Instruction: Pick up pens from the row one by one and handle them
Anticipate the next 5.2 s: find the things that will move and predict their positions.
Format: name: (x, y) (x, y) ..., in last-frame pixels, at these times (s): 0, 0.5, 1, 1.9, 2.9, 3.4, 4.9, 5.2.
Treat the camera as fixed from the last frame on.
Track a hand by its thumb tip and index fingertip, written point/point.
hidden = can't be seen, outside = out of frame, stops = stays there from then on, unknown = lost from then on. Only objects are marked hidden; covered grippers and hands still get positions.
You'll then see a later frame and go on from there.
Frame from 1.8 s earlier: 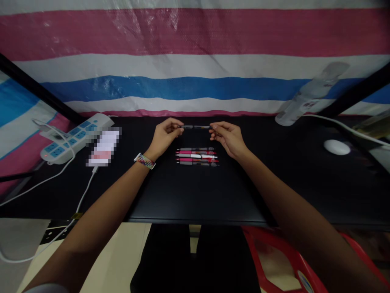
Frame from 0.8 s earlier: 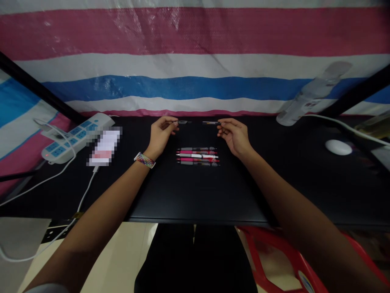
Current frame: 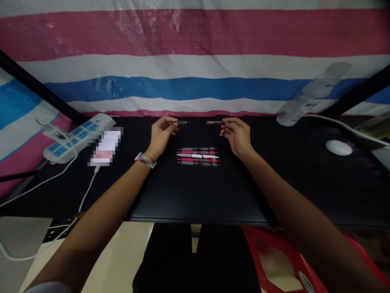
left hand: (178, 124)/(177, 121) (187, 128)/(185, 133) (187, 128)/(186, 124) (190, 131)/(186, 119) (191, 129)/(189, 125) (193, 129)/(190, 126) (191, 128)/(189, 125) (190, 127)/(188, 125)
right hand: (224, 124)/(223, 121) (214, 128)/(214, 125) (212, 127)/(212, 126) (212, 128)/(212, 126) (219, 122)/(214, 119) (224, 120)/(217, 118) stops

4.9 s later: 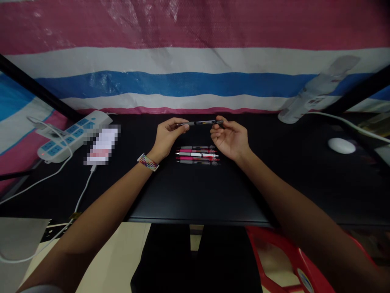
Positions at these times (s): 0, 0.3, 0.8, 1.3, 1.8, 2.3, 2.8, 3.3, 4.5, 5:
black pen with grey grip: (200, 123) (199, 122) (197, 124) (198, 139) (198, 143) stops
black pen with grey grip: (197, 162) (197, 162) (197, 162) (197, 162) (197, 162) (197, 162) (197, 162) (197, 162) (198, 167) (201, 137)
left hand: (190, 126)/(188, 123) (189, 124)/(187, 122) (189, 128)/(185, 125) (191, 140)/(192, 139) (190, 143)/(192, 143) (187, 127)/(192, 133) (191, 132)/(196, 138) (186, 129)/(190, 128) (182, 121)/(184, 126) (200, 134)/(195, 139)
right hand: (223, 120)/(217, 117) (223, 119)/(216, 116) (215, 120)/(210, 119) (209, 139)/(205, 140) (207, 143)/(203, 145) (211, 134)/(205, 134) (203, 140)/(197, 139) (202, 140)/(196, 140) (189, 168)/(191, 168) (201, 141)/(200, 142)

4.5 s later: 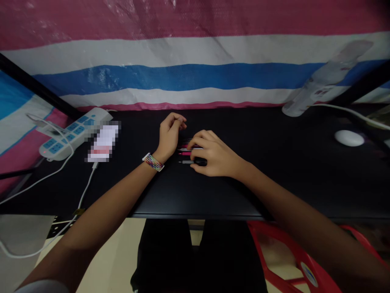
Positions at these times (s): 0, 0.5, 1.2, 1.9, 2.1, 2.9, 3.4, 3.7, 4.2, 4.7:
black pen with grey grip: (200, 163) (202, 132) (198, 123) (197, 122) (198, 121) (197, 118) stops
left hand: (183, 116)/(185, 121) (202, 128)/(196, 134) (184, 123)/(184, 129) (188, 114)/(186, 125) (190, 119)/(188, 121) (185, 120)/(181, 116) (179, 117)/(179, 113) stops
right hand: (190, 164)/(193, 163) (203, 135)/(202, 136) (212, 122)/(212, 121) (212, 119)/(213, 118) (212, 118)/(213, 118) (214, 117)/(215, 117) (219, 115)/(220, 115) stops

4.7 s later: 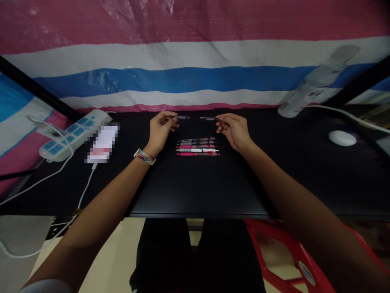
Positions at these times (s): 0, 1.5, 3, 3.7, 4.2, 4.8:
left hand: (178, 119)/(177, 116) (187, 125)/(188, 116) (190, 122)/(187, 119) stops
right hand: (217, 117)/(216, 118) (209, 119)/(210, 120) (221, 111)/(212, 113) (221, 114)/(215, 110) stops

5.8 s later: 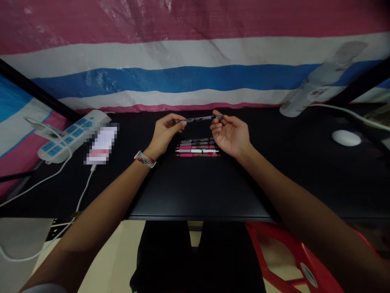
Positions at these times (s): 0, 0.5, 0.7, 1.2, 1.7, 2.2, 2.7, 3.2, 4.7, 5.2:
black pen with grey grip: (199, 119) (199, 120) (199, 119) (199, 119) (195, 121) (197, 137) stops
red pen with pink grip: (198, 155) (198, 155) (198, 155) (198, 155) (198, 155) (198, 155) (198, 155) (196, 156) (197, 133) (197, 126)
left hand: (188, 123)/(185, 121) (188, 123)/(185, 121) (188, 123)/(185, 121) (189, 123)/(184, 121) (187, 127)/(183, 123) (189, 138)/(190, 138) (187, 137)/(190, 139) (186, 138)/(189, 140) (197, 132)/(196, 129) (188, 120)/(185, 124)
right hand: (220, 114)/(216, 111) (220, 115)/(217, 112) (219, 114)/(216, 111) (220, 115)/(216, 110) (212, 118)/(210, 117) (211, 135)/(208, 137) (209, 134)/(205, 137) (195, 156)/(196, 158) (204, 135)/(202, 139) (206, 127)/(206, 125)

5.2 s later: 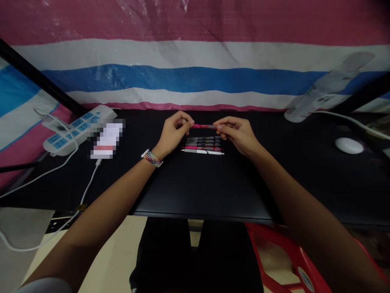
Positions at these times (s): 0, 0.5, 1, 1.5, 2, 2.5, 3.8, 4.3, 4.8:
red pen with pink grip: (204, 126) (202, 123) (202, 122) (204, 121) (204, 119) (205, 117) (203, 123) stops
left hand: (196, 120)/(192, 124) (198, 119)/(193, 119) (194, 115)/(193, 122) (195, 119)/(192, 122) (190, 118)/(188, 116) (186, 117)/(185, 114) (193, 118)/(189, 131) (198, 125)/(194, 117) (195, 121)/(194, 123)
right hand: (213, 127)/(213, 126) (213, 126)/(214, 124) (216, 122)/(217, 121) (217, 121)/(219, 119) (225, 122)/(223, 118) (229, 120)/(227, 117) (216, 124)/(217, 121) stops

